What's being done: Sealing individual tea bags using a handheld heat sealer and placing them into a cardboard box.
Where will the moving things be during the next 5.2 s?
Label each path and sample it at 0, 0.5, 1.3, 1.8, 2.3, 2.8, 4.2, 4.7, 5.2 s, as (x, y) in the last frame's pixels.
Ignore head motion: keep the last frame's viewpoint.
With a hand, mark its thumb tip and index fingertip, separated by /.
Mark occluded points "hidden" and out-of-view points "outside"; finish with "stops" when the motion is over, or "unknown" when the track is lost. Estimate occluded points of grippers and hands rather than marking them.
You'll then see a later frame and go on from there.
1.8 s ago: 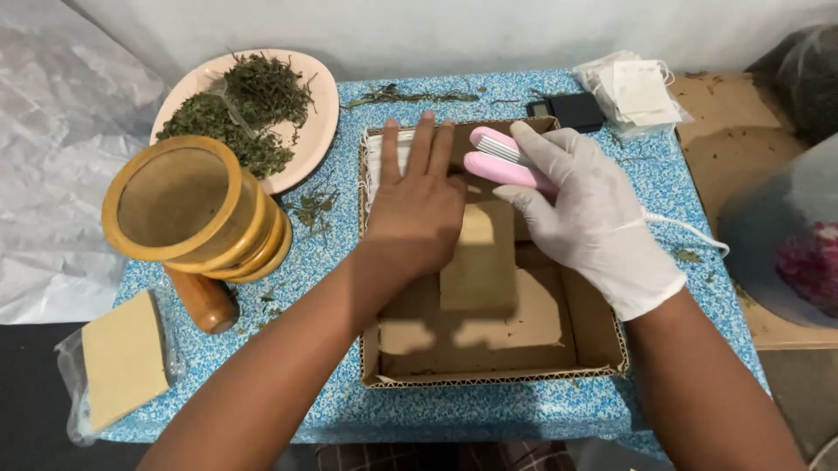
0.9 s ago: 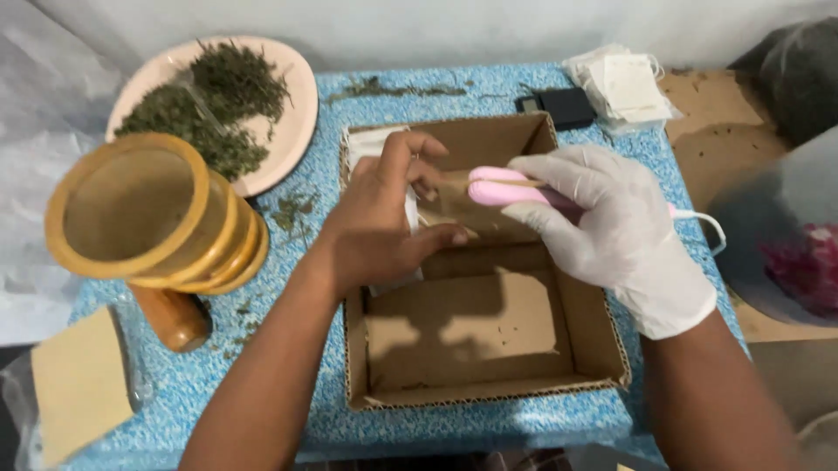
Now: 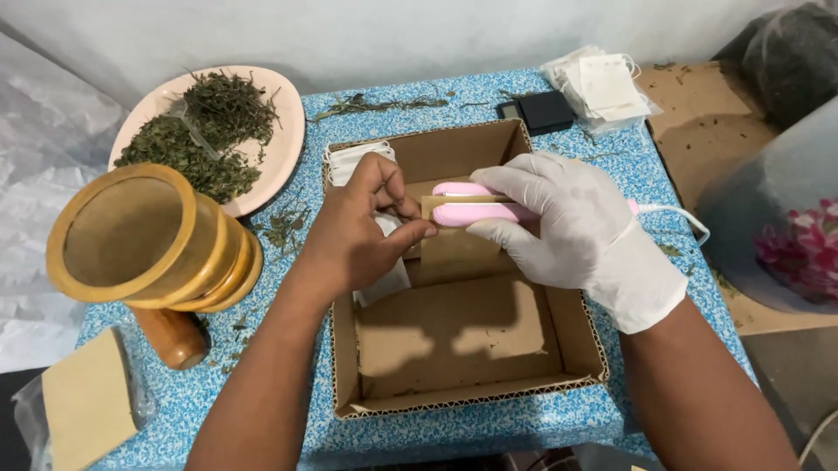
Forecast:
pink handheld heat sealer: (482, 207) (473, 211) (475, 214) (473, 216) (473, 213) (472, 213) (464, 215) (468, 204) (451, 194)
brown paper tea pouch: (463, 242) (455, 237) (458, 243) (456, 245) (455, 243) (455, 242) (453, 243) (449, 243) (443, 228)
left hand: (432, 230)/(398, 199) (429, 236)/(404, 201) (432, 243)/(400, 216) (432, 243)/(402, 217) (432, 242)/(402, 220) (431, 241)/(399, 219) (437, 256)/(443, 178) (458, 239)/(451, 154) (443, 221)/(432, 176)
right hand: (471, 223)/(477, 176) (469, 226)/(468, 182) (472, 226)/(468, 182) (473, 229)/(466, 184) (476, 227)/(466, 183) (469, 228)/(466, 184) (460, 232)/(503, 221) (464, 224)/(485, 205) (466, 205)/(490, 210)

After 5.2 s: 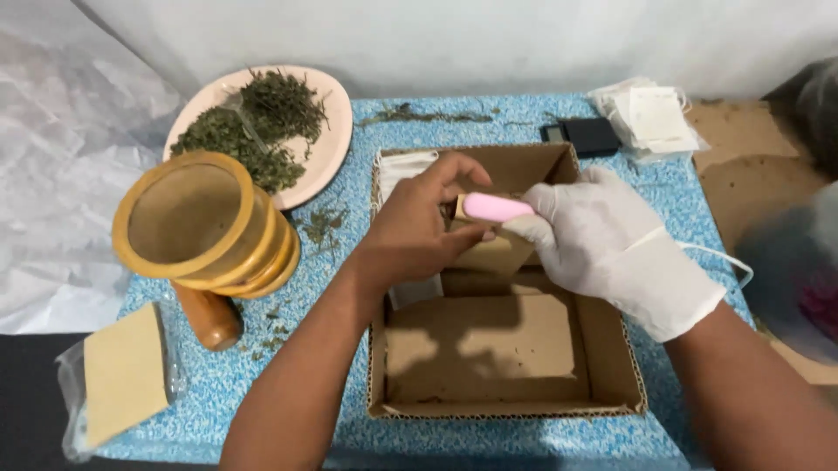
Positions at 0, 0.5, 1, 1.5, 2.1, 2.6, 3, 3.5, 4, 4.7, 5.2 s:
left hand: (492, 234)/(486, 189) (503, 249)/(496, 181) (492, 251)/(488, 178) (511, 258)/(501, 212) (493, 240)/(487, 177) (498, 245)/(489, 182) (499, 242)/(486, 182) (501, 246)/(489, 178) (498, 226)/(494, 196) (497, 224)/(490, 199) (494, 224)/(490, 202)
right hand: (515, 220)/(536, 228) (509, 223)/(544, 230) (506, 235)/(533, 207) (503, 237)/(530, 219) (510, 230)/(533, 196) (509, 232)/(529, 197) (511, 230)/(528, 199) (509, 232)/(528, 200) (508, 227)/(520, 187) (513, 223)/(529, 173) (521, 218)/(539, 199)

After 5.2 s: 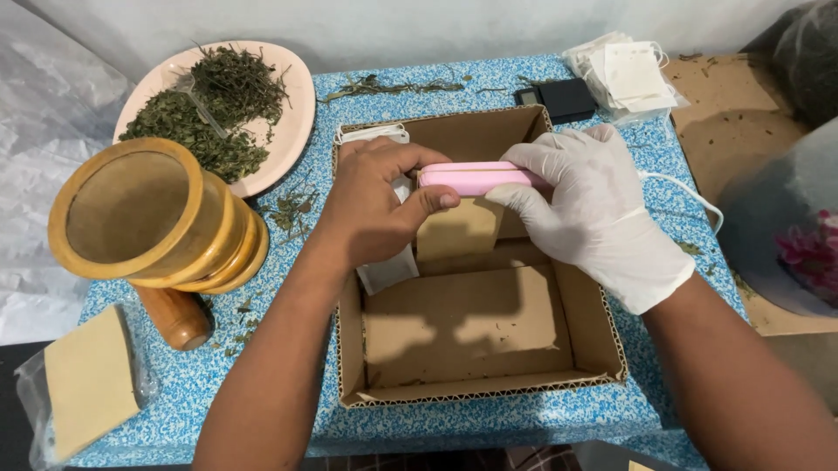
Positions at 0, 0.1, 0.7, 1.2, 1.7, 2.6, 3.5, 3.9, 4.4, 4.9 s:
left hand: (458, 196)/(454, 173) (458, 195)/(453, 171) (461, 206)/(456, 177) (458, 201)/(451, 172) (458, 198)/(448, 168) (452, 188)/(444, 158) stops
right hand: (487, 188)/(505, 167) (485, 189)/(504, 171) (480, 194)/(506, 180) (484, 191)/(504, 171) (481, 188)/(496, 153) (486, 180)/(504, 146) stops

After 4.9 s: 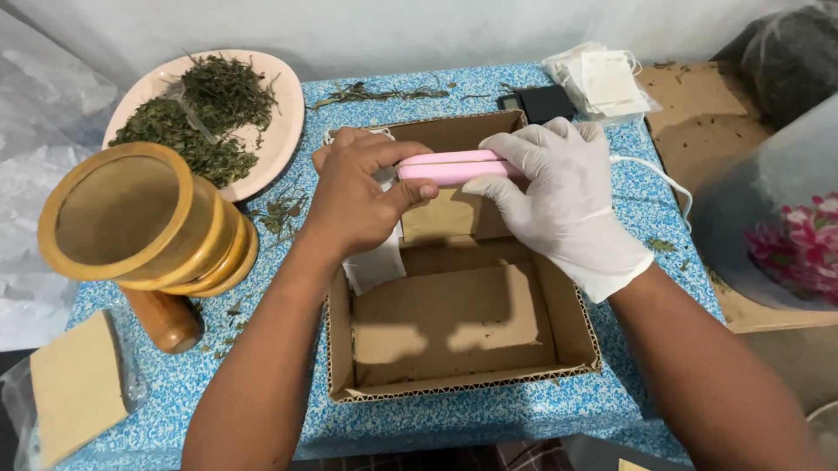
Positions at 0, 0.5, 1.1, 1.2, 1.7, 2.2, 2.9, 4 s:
pink handheld heat sealer: (456, 167) (457, 170) (455, 171) (455, 172) (453, 175) (452, 183) stops
left hand: (437, 189)/(432, 158) (439, 193)/(435, 161) (439, 192)/(436, 163) (439, 192)/(436, 164) (437, 191)/(433, 170) (445, 200)/(443, 173) (446, 214)/(443, 165) (447, 220)/(442, 174)
right hand: (461, 186)/(483, 148) (462, 180)/(487, 154) (464, 182)/(484, 153) (464, 181)/(483, 155) (461, 186)/(485, 160) (457, 197)/(462, 160) (459, 198)/(469, 179) (460, 193)/(472, 180)

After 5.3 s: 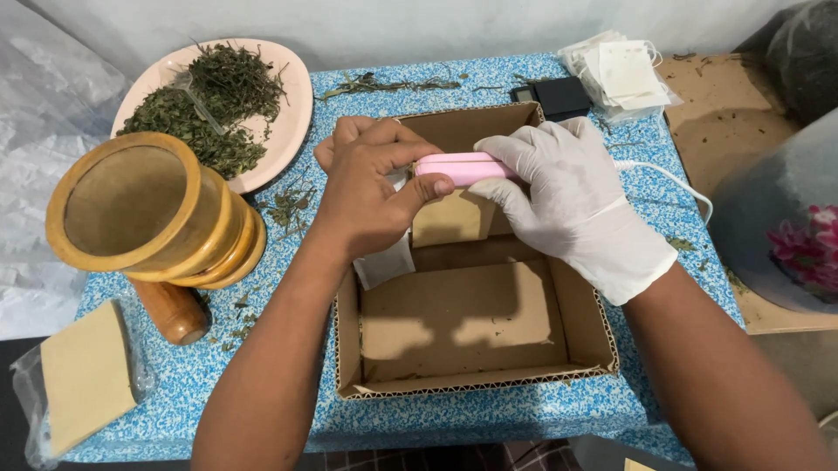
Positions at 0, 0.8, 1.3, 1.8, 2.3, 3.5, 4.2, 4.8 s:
pink handheld heat sealer: (466, 169) (466, 171) (466, 170) (467, 170) (467, 171) (466, 171) (466, 171) (465, 188)
left hand: (454, 182)/(450, 161) (456, 183)/(450, 161) (455, 184)/(450, 163) (455, 184)/(451, 163) (456, 185)/(451, 160) (455, 186)/(450, 161) (455, 186)/(449, 160) (456, 200)/(450, 177)
right hand: (473, 183)/(480, 147) (471, 184)/(481, 147) (471, 185)/(480, 149) (473, 185)/(480, 150) (471, 185)/(482, 155) (471, 185)/(484, 156) (473, 185)/(483, 157) (477, 202)/(490, 170)

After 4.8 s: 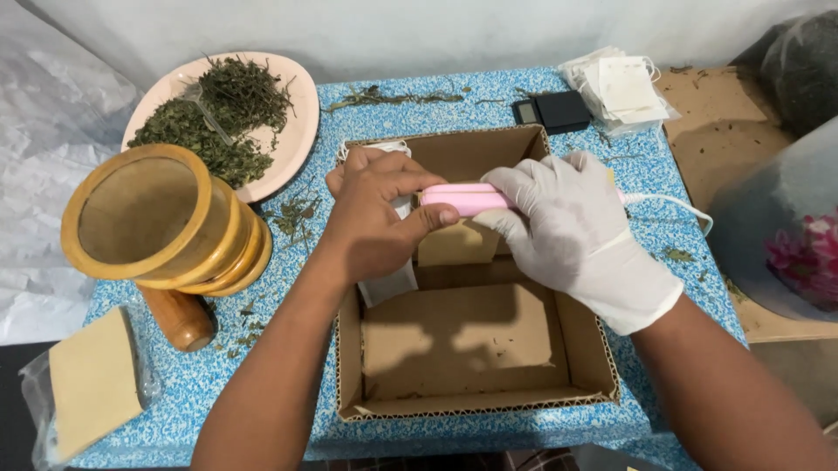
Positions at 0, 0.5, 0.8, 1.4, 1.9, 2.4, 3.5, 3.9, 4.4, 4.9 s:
pink handheld heat sealer: (469, 199) (465, 186) (462, 180) stops
left hand: (460, 211)/(454, 188) (454, 204)/(446, 178) (455, 194)/(447, 177) (453, 202)/(445, 180) (451, 199)/(445, 177) (450, 197)/(445, 174) (453, 198)/(441, 181) stops
right hand: (480, 213)/(492, 182) (472, 197)/(485, 185) (467, 190)/(479, 168) (468, 195)/(485, 179) (467, 195)/(481, 174) (468, 195)/(478, 168) (462, 204)/(478, 177) stops

